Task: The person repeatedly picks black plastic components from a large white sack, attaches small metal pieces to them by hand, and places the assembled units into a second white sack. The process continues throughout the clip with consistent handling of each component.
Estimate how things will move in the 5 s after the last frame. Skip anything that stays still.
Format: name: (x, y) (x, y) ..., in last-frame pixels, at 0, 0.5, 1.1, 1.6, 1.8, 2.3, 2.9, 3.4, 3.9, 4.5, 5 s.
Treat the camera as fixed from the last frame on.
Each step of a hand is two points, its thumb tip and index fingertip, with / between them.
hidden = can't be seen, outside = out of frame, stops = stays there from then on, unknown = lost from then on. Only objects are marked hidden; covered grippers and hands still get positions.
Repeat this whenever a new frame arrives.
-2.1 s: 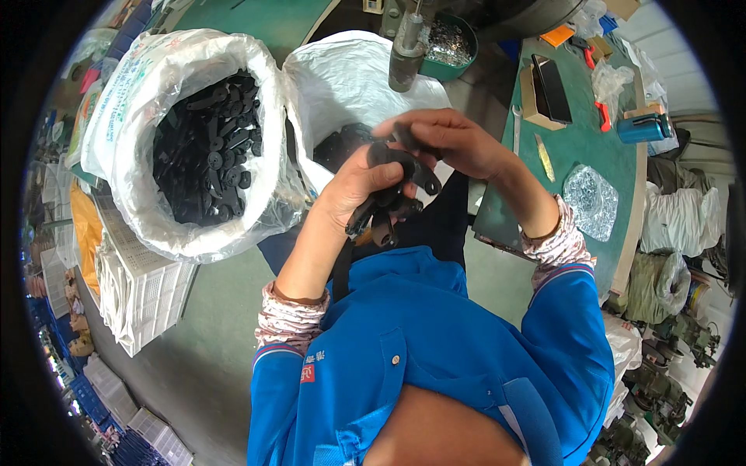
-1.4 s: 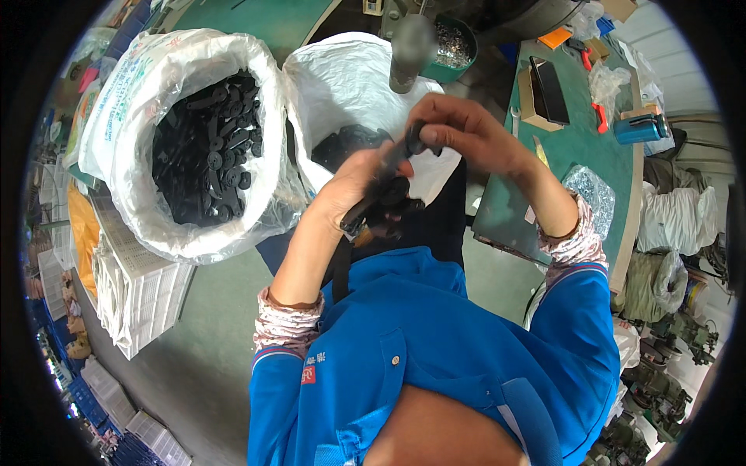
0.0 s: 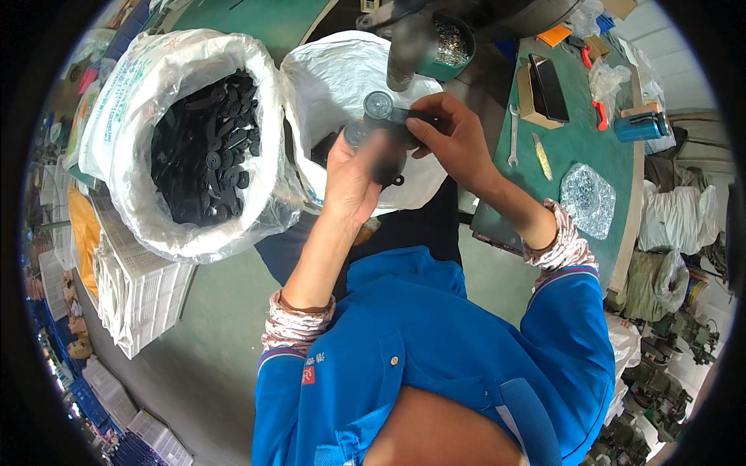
bunch of black plastic hinge arms: (379, 157) (377, 158) (384, 157) (386, 153) (399, 160) (401, 164) hidden hidden hidden hidden hidden
black plastic hinge arm: (394, 113) (396, 124) (425, 10) (417, 16) (406, 12) (406, 12) hidden hidden hidden hidden hidden
black plastic hinge arm: hidden hidden (379, 131) (380, 111) (401, 114) (407, 122) (412, 8) (418, 16) outside outside hidden
black plastic hinge arm: hidden hidden hidden hidden hidden hidden hidden hidden hidden (253, 147) (254, 124)
left hand: (380, 135)/(384, 127) (375, 130)/(380, 125) (384, 140)/(392, 120) (385, 134)/(381, 119) (401, 136)/(398, 119) (404, 143)/(403, 117) (395, 143)/(397, 125) (258, 153)/(236, 134) (237, 184)/(215, 118) (235, 169)/(226, 123) (221, 166)/(212, 135)
right hand: (410, 125)/(413, 110) (425, 146)/(414, 131) outside (428, 24)/(418, 14) (406, 122)/(403, 103) (417, 119)/(404, 104) outside (465, 30)/(447, 26) (411, 121)/(403, 99) (260, 143)/(253, 136) (273, 118)/(271, 115)

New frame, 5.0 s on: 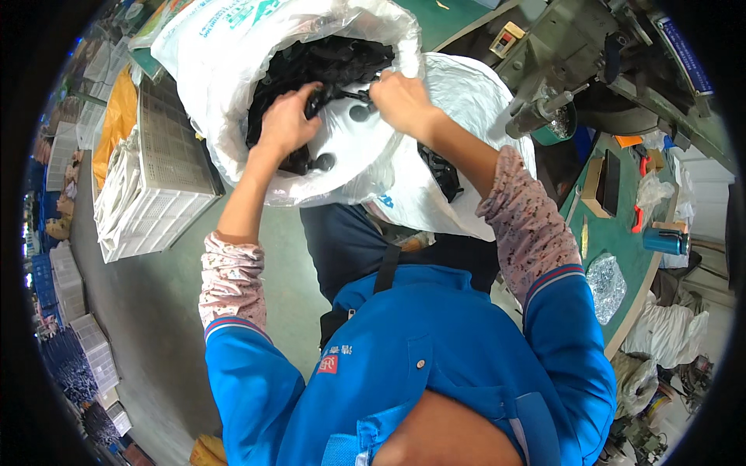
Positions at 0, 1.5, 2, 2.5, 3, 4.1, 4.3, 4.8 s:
bunch of black plastic hinge arms: (312, 103) (292, 68) (305, 76) (316, 83) (307, 92) (342, 111) (336, 111) (356, 112)
black plastic hinge arm: (361, 97) (407, 193) (412, 185) (391, 96) (398, 89) (596, 95) (586, 101) (586, 101)
black plastic hinge arm: hidden hidden hidden hidden hidden (394, 150) (392, 147) (430, 132)
left hand: (312, 118)/(317, 84) (309, 57)/(285, 53) (296, 61)/(300, 62) (304, 74)/(312, 71) (290, 83)/(302, 81) (317, 111)/(344, 99) (308, 118)/(337, 103) (334, 121)/(363, 101)
right hand: (383, 101)/(381, 97) (386, 198)/(393, 201) (415, 194)/(410, 190) (391, 98)/(384, 87) (393, 89)/(387, 86) (582, 87)/(570, 78) (565, 137)/(540, 123) (448, 116)/(435, 116)

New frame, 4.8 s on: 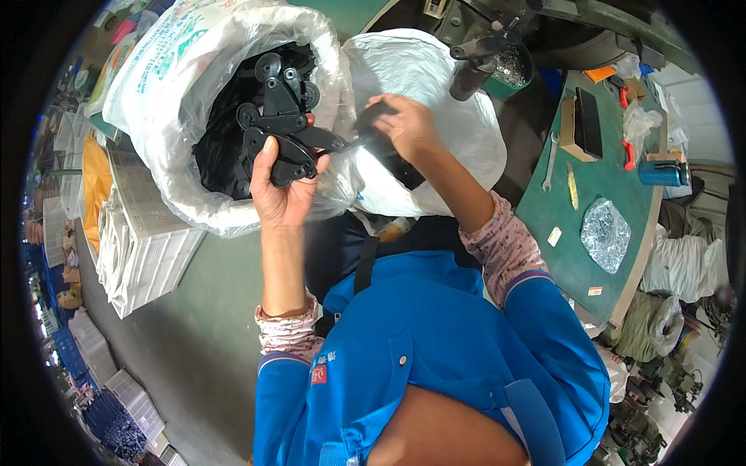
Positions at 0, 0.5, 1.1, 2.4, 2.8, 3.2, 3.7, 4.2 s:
bunch of black plastic hinge arms: (283, 126) (331, 128) (379, 138) (415, 171) (404, 147) (404, 137) (406, 150) (402, 158)
black plastic hinge arm: (375, 116) (426, 155) (480, 117) hidden hidden hidden hidden hidden
black plastic hinge arm: hidden hidden hidden (441, 138) (526, 41) (491, 32) (484, 22) hidden
black plastic hinge arm: hidden hidden hidden hidden (435, 116) (428, 102) (441, 113) (462, 115)
left hand: (263, 143)/(289, 112) (330, 160)/(347, 120) (374, 165)/(391, 133) (431, 187)/(438, 160) (407, 144)/(411, 118) (407, 135)/(406, 105) (415, 145)/(421, 117) (407, 153)/(421, 136)
right hand: (388, 96)/(377, 99) (436, 125)/(405, 142) (489, 117)/(479, 101) (448, 135)/(426, 118) (532, 37)/(514, 24) (504, 48)/(489, 56) (454, 153)/(448, 130) (473, 115)/(455, 98)

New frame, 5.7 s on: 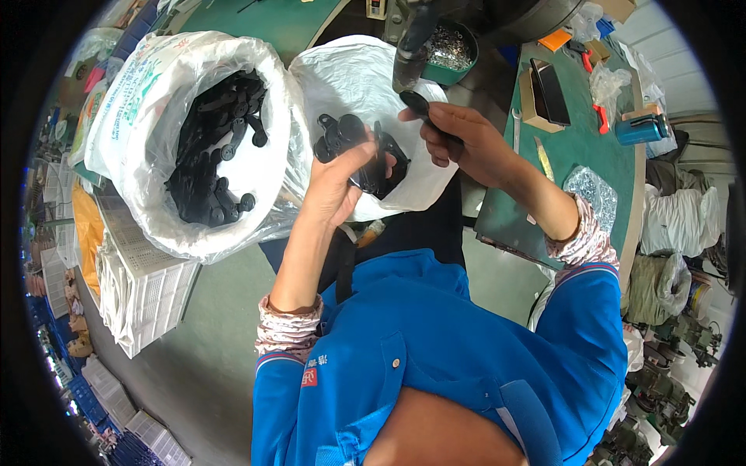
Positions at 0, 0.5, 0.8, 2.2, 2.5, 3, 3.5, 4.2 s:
bunch of black plastic hinge arms: (353, 149) (368, 150) (359, 145) (369, 145) (364, 127) (369, 136) hidden hidden
black plastic hinge arm: (422, 110) (397, 135) (432, 19) hidden hidden hidden hidden hidden
black plastic hinge arm: hidden hidden hidden (437, 17) (416, 18) (411, 12) hidden hidden
black plastic hinge arm: hidden hidden hidden hidden hidden (406, 102) (404, 122) (418, 16)
left hand: (371, 145)/(368, 131) (379, 143)/(388, 127) (372, 138)/(376, 122) (382, 151)/(384, 122) (374, 142)/(376, 116) (386, 140)/(391, 122) (412, 156)/(418, 131) (209, 127)/(209, 116)
right hand: (432, 106)/(402, 115) (414, 124)/(396, 114) outside (454, 22)/outside (433, 24)/(420, 19) (422, 108)/(424, 95) (414, 115)/(395, 100) (453, 37)/(438, 26)

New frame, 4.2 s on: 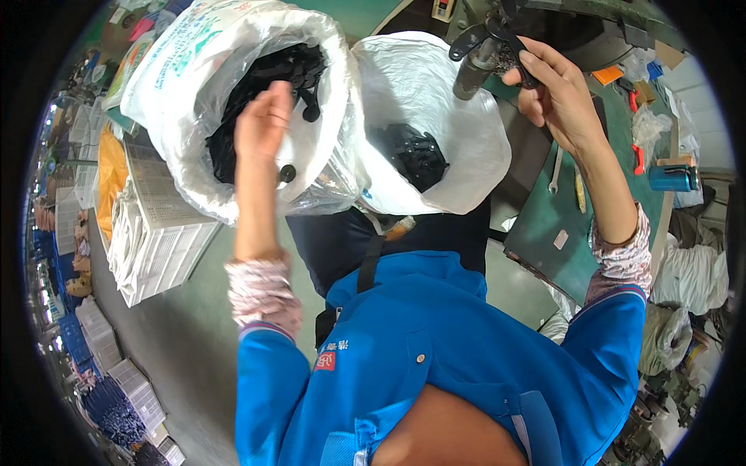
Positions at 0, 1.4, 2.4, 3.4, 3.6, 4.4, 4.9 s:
bunch of black plastic hinge arms: hidden hidden (238, 70) (272, 127) (277, 125) (295, 126) (347, 121)
black plastic hinge arm: hidden hidden hidden (288, 149) (288, 150) (382, 138) (423, 130)
left hand: (262, 92)/(264, 81) (243, 101)/(243, 63) (247, 82)/(233, 57) (256, 108)/(272, 104) (256, 111)/(274, 105) (269, 116)/(292, 101) (320, 108)/(355, 91)
right hand: (526, 58)/(511, 43) (444, 191)/(436, 181) (434, 196)/(425, 187) (317, 156)/(291, 154) (316, 159)/(295, 162) (371, 159)/(355, 145) (411, 160)/(389, 150)

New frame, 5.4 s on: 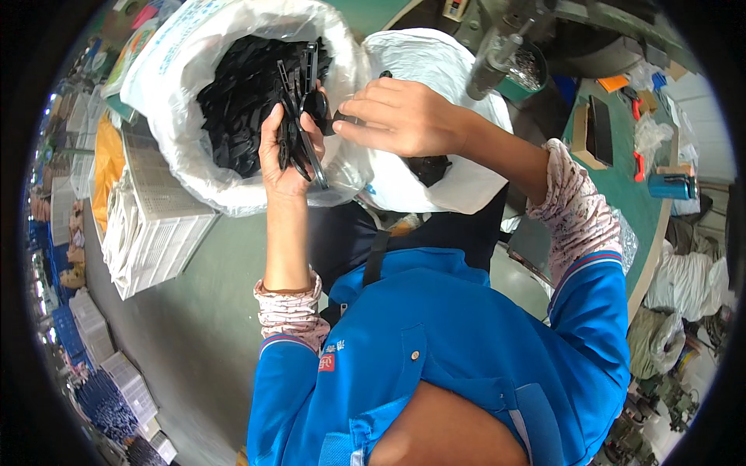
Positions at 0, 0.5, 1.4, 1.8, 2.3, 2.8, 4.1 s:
bunch of black plastic hinge arms: (300, 116) (258, 139) (400, 113) (407, 123) (402, 119) (405, 114) (404, 107)
black plastic hinge arm: (364, 103) (371, 106) (515, 32) (509, 33) hidden hidden hidden
black plastic hinge arm: hidden hidden (458, 104) (461, 124) (487, 137) (495, 96) (514, 34)
left hand: (275, 109)/(307, 85) (235, 127)/(242, 116) (402, 119)/(404, 104) (413, 128)/(417, 114) (411, 122)/(412, 105) (413, 120)/(413, 105) (415, 110)/(412, 93)
right hand: (371, 128)/(346, 124) (380, 116)/(364, 95) (531, 32)/(515, 29) (478, 119)/(471, 103) (473, 141)/(476, 151) (495, 108)/(487, 99) (532, 48)/(516, 42)

